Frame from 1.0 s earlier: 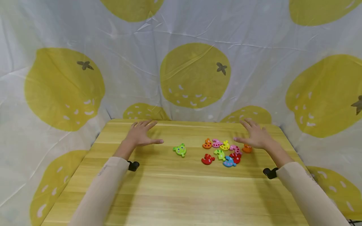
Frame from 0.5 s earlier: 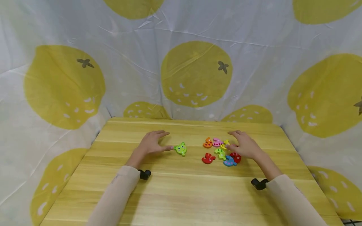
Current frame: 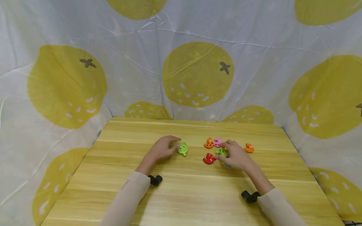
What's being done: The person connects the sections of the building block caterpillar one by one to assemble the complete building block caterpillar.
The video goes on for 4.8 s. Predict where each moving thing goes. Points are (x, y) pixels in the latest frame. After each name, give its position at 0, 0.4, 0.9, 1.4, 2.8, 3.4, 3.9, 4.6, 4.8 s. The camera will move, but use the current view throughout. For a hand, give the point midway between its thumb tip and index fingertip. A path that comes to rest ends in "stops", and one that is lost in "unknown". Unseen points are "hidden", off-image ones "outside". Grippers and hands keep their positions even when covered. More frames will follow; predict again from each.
red caterpillar block: (209, 159) (209, 159) (209, 159) (202, 156) (190, 155) (189, 156) (189, 156) (185, 153) (184, 153)
orange spotted caterpillar block: (209, 144) (209, 144) (209, 144) (209, 144) (209, 144) (209, 144) (209, 144) (203, 149) (202, 150)
left hand: (176, 144) (179, 147) (178, 148) (179, 149) (179, 148) (180, 149) (181, 150) (179, 149) (179, 148)
right hand: (214, 152) (207, 157) (204, 160) (196, 157) (183, 156) (192, 149) (203, 145) (198, 151) (196, 150)

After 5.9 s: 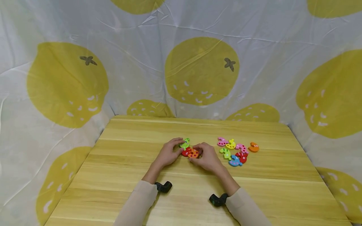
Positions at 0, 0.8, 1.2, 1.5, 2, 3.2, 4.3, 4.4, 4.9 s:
pink spotted caterpillar block: (222, 142) (222, 142) (222, 142) (222, 142) (222, 143) (204, 144) (192, 151) stops
right hand: (187, 154) (185, 156) (197, 150) (212, 143) (217, 142) (198, 145) (188, 151) (188, 151) (198, 147)

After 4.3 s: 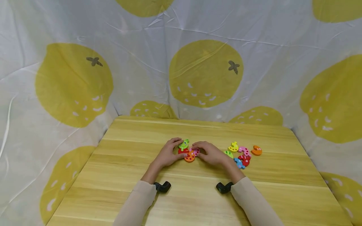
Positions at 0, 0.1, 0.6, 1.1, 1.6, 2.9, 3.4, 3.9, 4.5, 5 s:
green striped caterpillar block: (228, 154) (228, 154) (228, 154) (228, 154) (229, 155) (210, 146) (202, 145) stops
right hand: (191, 152) (191, 152) (201, 148) (219, 152) (223, 158) (205, 148) (197, 146) (195, 147) (196, 147) (209, 146)

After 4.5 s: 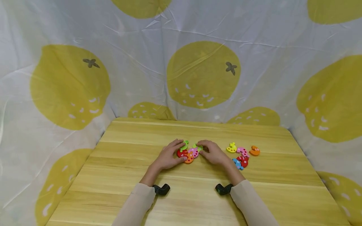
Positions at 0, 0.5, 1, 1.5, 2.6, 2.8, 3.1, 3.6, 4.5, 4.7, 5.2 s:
blue caterpillar block: (238, 164) (238, 164) (238, 164) (236, 166) (218, 154) (214, 152) (208, 151) (205, 151) stops
right hand: (194, 148) (207, 147) (221, 157) (229, 165) (213, 153) (208, 152) (202, 151) (200, 151) (202, 151) (210, 151) (226, 149)

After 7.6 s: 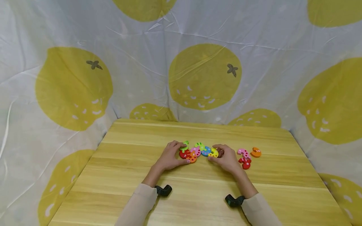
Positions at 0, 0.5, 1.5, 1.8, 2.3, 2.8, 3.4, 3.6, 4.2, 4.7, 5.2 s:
red striped caterpillar block: (245, 163) (245, 163) (245, 163) (246, 162) (246, 162) (242, 162) (234, 158) (231, 155) (218, 150) (214, 151) (213, 151)
right hand: (207, 153) (206, 155) (216, 155) (228, 155) (240, 163) (237, 165) (229, 159) (226, 156) (214, 152) stops

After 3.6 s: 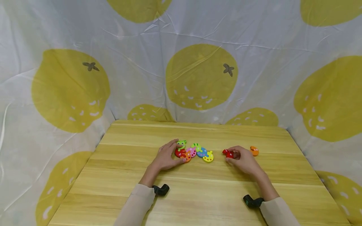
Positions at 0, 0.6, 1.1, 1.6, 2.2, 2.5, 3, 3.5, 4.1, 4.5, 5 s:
red striped caterpillar block: (228, 154) (215, 149) (212, 150) stops
pink spotted caterpillar block: (240, 151) (240, 151) (240, 151) (240, 151) (240, 151) (240, 151) (241, 152) (238, 151) (232, 149) (227, 148) (221, 145)
right hand: (224, 156) (211, 152) (208, 153) (209, 152) (221, 150) (231, 151) (237, 153) (234, 153) (227, 150) (222, 149) (215, 146)

